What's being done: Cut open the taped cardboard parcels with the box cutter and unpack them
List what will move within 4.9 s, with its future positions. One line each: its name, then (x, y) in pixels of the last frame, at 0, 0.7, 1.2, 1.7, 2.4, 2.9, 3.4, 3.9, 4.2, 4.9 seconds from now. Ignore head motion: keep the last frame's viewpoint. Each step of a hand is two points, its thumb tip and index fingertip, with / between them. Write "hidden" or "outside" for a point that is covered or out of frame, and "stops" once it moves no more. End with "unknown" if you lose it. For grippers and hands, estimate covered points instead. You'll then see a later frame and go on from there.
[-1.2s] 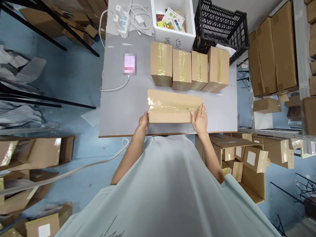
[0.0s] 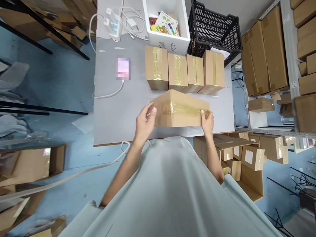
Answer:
long taped cardboard box: (180, 109) (141, 115) (130, 121) (152, 117) (164, 116) stops
red and black box cutter: hidden (200, 116) (200, 116) (200, 116) (200, 116) (200, 116) (200, 116) (199, 114) (204, 109) (145, 115)
small taped cardboard box: (157, 67) (157, 67) (157, 67) (157, 67) (160, 67) (162, 67) (176, 69) stops
small taped cardboard box: (178, 72) (178, 72) (178, 72) (178, 72) (178, 72) (183, 72) (196, 74) stops
small taped cardboard box: (195, 73) (195, 73) (195, 73) (195, 73) (195, 73) (199, 73) (211, 75) stops
medium taped cardboard box: (213, 71) (213, 71) (213, 71) (213, 71) (213, 71) (218, 71) (230, 73) (227, 73) stops
left hand: (155, 108)/(155, 103) (99, 113)/(106, 115) unknown
right hand: (202, 111)/(207, 111) (124, 136)/(138, 115) (64, 163)/(76, 131) (183, 123)/(184, 117) (214, 89)/(220, 90) (215, 84)/(222, 86) (225, 88)/(233, 93) (197, 118)/(199, 116) (203, 113)/(202, 110) (147, 117)/(151, 115)

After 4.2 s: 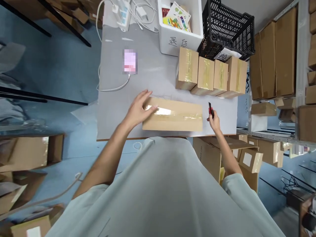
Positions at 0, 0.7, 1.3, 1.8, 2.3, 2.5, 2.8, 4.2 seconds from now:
long taped cardboard box: (173, 115) (173, 116) (174, 117) (173, 117) (171, 115) (172, 117) (171, 117) (187, 118)
red and black box cutter: (211, 111) (156, 116) (150, 117) (168, 119) (177, 116) (199, 120) (209, 120) (214, 115)
left hand: (158, 106)/(152, 91) (151, 122)/(153, 106) (153, 123)/(154, 106) (152, 124)/(153, 105) (158, 109)/(153, 101) (156, 108)/(151, 103) (157, 109)/(151, 103) (163, 107)/(164, 105)
right hand: (210, 115)/(208, 112) (157, 117)/(160, 115) (154, 118)/(159, 116) (172, 120)/(175, 118) (181, 116)/(183, 117) (201, 120)/(200, 119) (209, 121)/(207, 120) (208, 116)/(211, 117)

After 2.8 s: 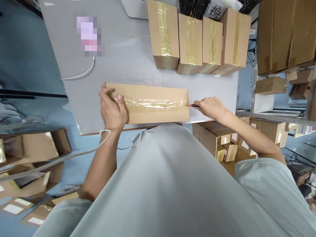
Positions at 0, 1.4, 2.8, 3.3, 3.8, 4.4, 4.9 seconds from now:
long taped cardboard box: (151, 104) (172, 104) (170, 105) (172, 107) (172, 107) (165, 106) (152, 105)
red and black box cutter: (195, 105) (199, 99) (130, 122) (132, 127) (134, 141) (200, 110) (200, 111)
left hand: (124, 96)/(115, 89) (133, 92)/(137, 90) (132, 98)/(135, 92) (134, 99)/(138, 92) (131, 98)/(136, 91) (153, 91)/(152, 81) (187, 101)/(187, 95)
right hand: (195, 106)/(195, 105) (192, 100)/(198, 102) (135, 135)/(134, 110) (139, 142)/(138, 119) (144, 155)/(143, 135) (194, 113)/(194, 111) (197, 115)/(196, 105)

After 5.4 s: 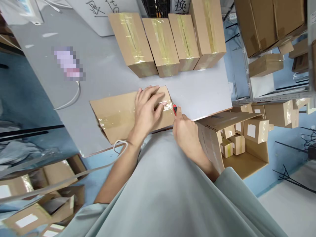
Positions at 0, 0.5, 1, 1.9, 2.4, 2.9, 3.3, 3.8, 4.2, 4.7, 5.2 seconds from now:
long taped cardboard box: (131, 114) (131, 113) (133, 114) (124, 121) (121, 119) (121, 125) (119, 127) (121, 125) (121, 125) (135, 114) (139, 113)
red and black box cutter: (175, 110) (175, 111) (178, 122) (171, 106) (170, 105) (130, 123) (114, 138) (105, 140) (149, 118) (157, 113) (191, 105)
left hand: (165, 102)/(165, 95) (165, 102)/(166, 96) (165, 103)/(164, 97) (85, 123)/(67, 107) (76, 135)/(66, 112) (108, 138)/(86, 114) (113, 139)/(89, 115) (111, 138)/(92, 114) (103, 141)/(92, 115) (106, 114)/(91, 103) (107, 112)/(92, 102)
right hand: (178, 119)/(177, 105) (178, 127)/(177, 111) (181, 134)/(179, 118) (167, 101)/(168, 104) (163, 106)/(168, 102) (130, 128)/(123, 112) (126, 140)/(110, 134) (117, 142)/(103, 135) (159, 122)/(145, 114) (170, 117)/(156, 110) (197, 106)/(187, 101)

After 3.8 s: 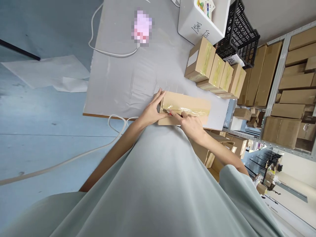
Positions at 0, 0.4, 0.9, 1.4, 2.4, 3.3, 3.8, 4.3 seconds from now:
long taped cardboard box: (185, 109) (185, 109) (188, 106) (185, 106) (199, 107) (206, 106) stops
red and black box cutter: (172, 114) (199, 114) (201, 113) (215, 118) (219, 108) (197, 110) (194, 107) (194, 112)
left hand: (173, 115)/(166, 90) (173, 114)/(164, 90) (178, 97)/(170, 83) (177, 95)/(168, 82) unknown
right hand: (183, 120)/(169, 109) (207, 120)/(196, 110) (209, 119)/(200, 110) (219, 121)/(214, 115) (219, 110)/(220, 109) (198, 115)/(196, 105) (195, 118)/(192, 105) (195, 122)/(192, 110)

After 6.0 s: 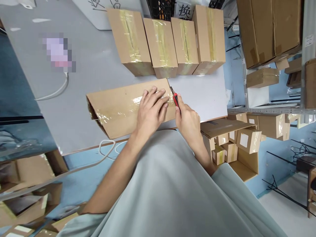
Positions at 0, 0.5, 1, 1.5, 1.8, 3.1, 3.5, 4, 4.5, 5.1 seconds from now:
long taped cardboard box: (131, 108) (129, 107) (127, 107) (125, 108) (125, 108) (110, 114) (111, 114) (112, 109) (103, 112) (104, 114)
red and black box cutter: (176, 99) (175, 100) (176, 102) (175, 102) (175, 101) (167, 103) (160, 99) (175, 99) hidden hidden
left hand: (168, 104)/(171, 99) (169, 105)/(171, 99) (168, 105)/(171, 98) (166, 105)/(171, 99) (166, 105)/(171, 99) (50, 114)/(35, 108) (56, 116)/(70, 116) (48, 117)/(57, 119) (52, 114)/(41, 123) (51, 125)/(40, 133)
right hand: (177, 110)/(176, 94) (175, 113)/(176, 94) (175, 113)/(176, 95) (175, 110)/(175, 94) (172, 111)/(176, 95) (161, 100)/(164, 103) (149, 101)/(157, 101) (167, 98)/(173, 101) unknown

